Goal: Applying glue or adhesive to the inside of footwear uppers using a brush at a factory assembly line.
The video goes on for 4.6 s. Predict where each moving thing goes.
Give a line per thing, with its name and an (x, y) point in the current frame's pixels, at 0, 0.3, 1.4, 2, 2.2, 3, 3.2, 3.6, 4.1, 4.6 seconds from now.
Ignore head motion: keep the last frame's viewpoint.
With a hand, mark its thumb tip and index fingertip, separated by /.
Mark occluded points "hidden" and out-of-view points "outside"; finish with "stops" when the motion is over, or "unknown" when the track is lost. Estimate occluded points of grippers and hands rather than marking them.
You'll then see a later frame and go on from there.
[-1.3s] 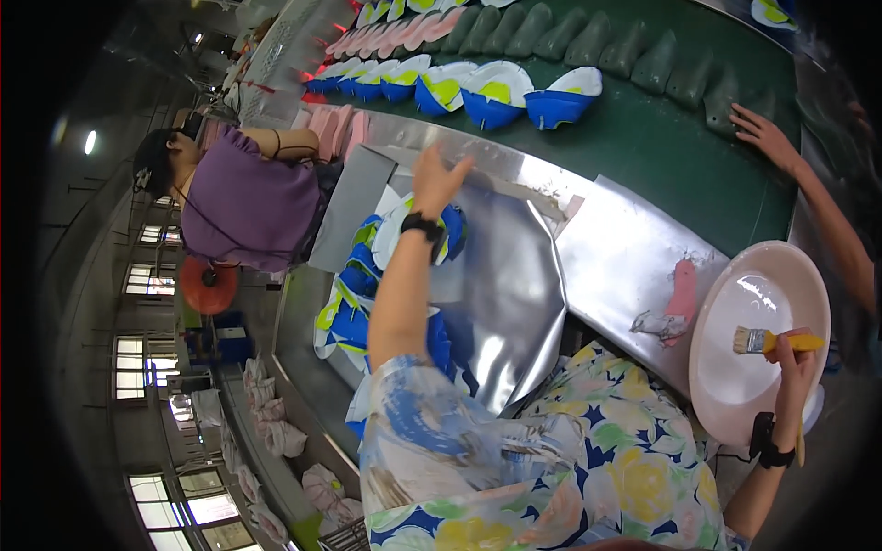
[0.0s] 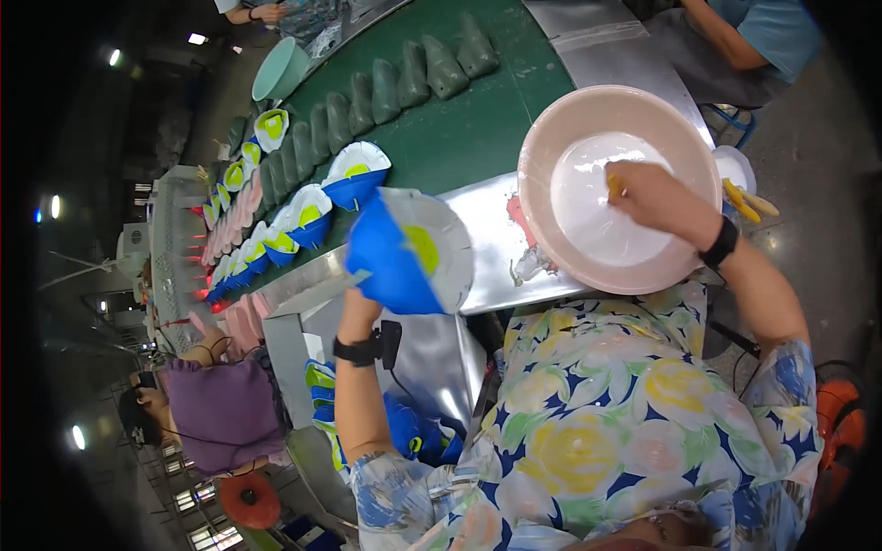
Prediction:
yellow-handled glue brush: (615, 186) (605, 118) (625, 159) (580, 154) (600, 158) (598, 137) (624, 149) (670, 182) (643, 180) (653, 184)
blue shoe upper with lime lining: (409, 252) (475, 225) (482, 174) (536, 226) (533, 223) (511, 209) (462, 182) (381, 169) (382, 158) (382, 158)
blue shoe upper with lime lining: hidden hidden hidden hidden hidden hidden hidden hidden (502, 530) (485, 471)
bunch of blue shoe uppers: (413, 430) (413, 430) (413, 430) (413, 430) (413, 430) (413, 430) (413, 430) (413, 430) (413, 430) (429, 412)
left hand: (392, 257)/(394, 237) (404, 182)/(412, 159) (439, 164)/(436, 146) (495, 200)/(534, 191) (485, 194)/(522, 185) (472, 188)/(472, 168) (438, 180)/(433, 166) (377, 196)/(348, 192) (380, 517)/(378, 512) (469, 455)/(471, 450)
right hand: (608, 205)/(612, 195) (592, 144)/(602, 126) (617, 167)/(623, 160) (579, 175)/(590, 155) (595, 175)/(602, 157) (586, 148)/(602, 142) (621, 154)/(631, 156) (669, 183)/(671, 178) (648, 172)/(646, 167) (654, 180)/(653, 173)

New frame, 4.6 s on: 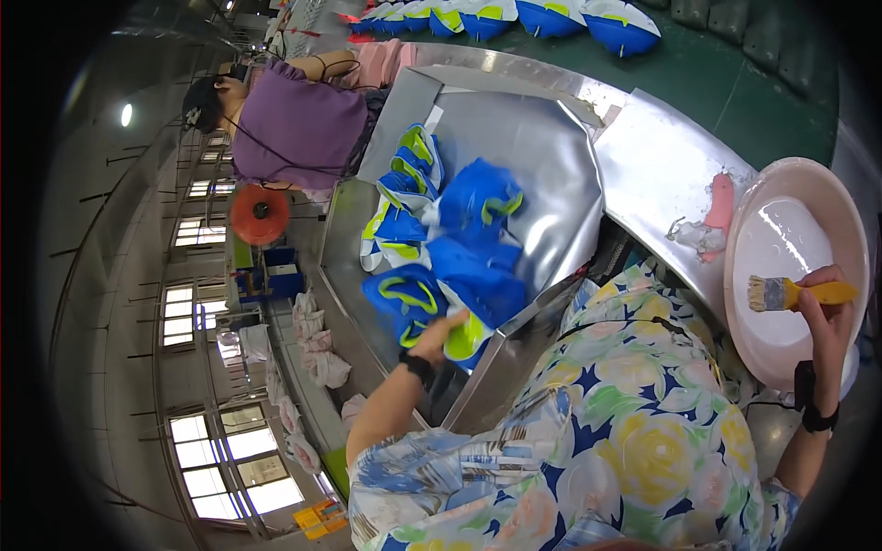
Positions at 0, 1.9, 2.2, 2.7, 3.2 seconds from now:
yellow-handled glue brush: (799, 293) (763, 240) (836, 274) (861, 275) (830, 267)
blue shoe upper with lime lining: (464, 339) (614, 101) (673, 134) (799, 186) (799, 166)
bunch of blue shoe uppers: (466, 251) (637, 194) stops
left hand: (465, 313)/(470, 311) (608, 92)/(618, 75) (620, 45)/(643, 47) (783, 123)/(795, 124) (776, 157)/(783, 124)
right hand: (803, 294)/(807, 287) (757, 254)/(766, 249) (823, 277)/(831, 278) (856, 270)/(859, 276) (837, 262)/(823, 263)

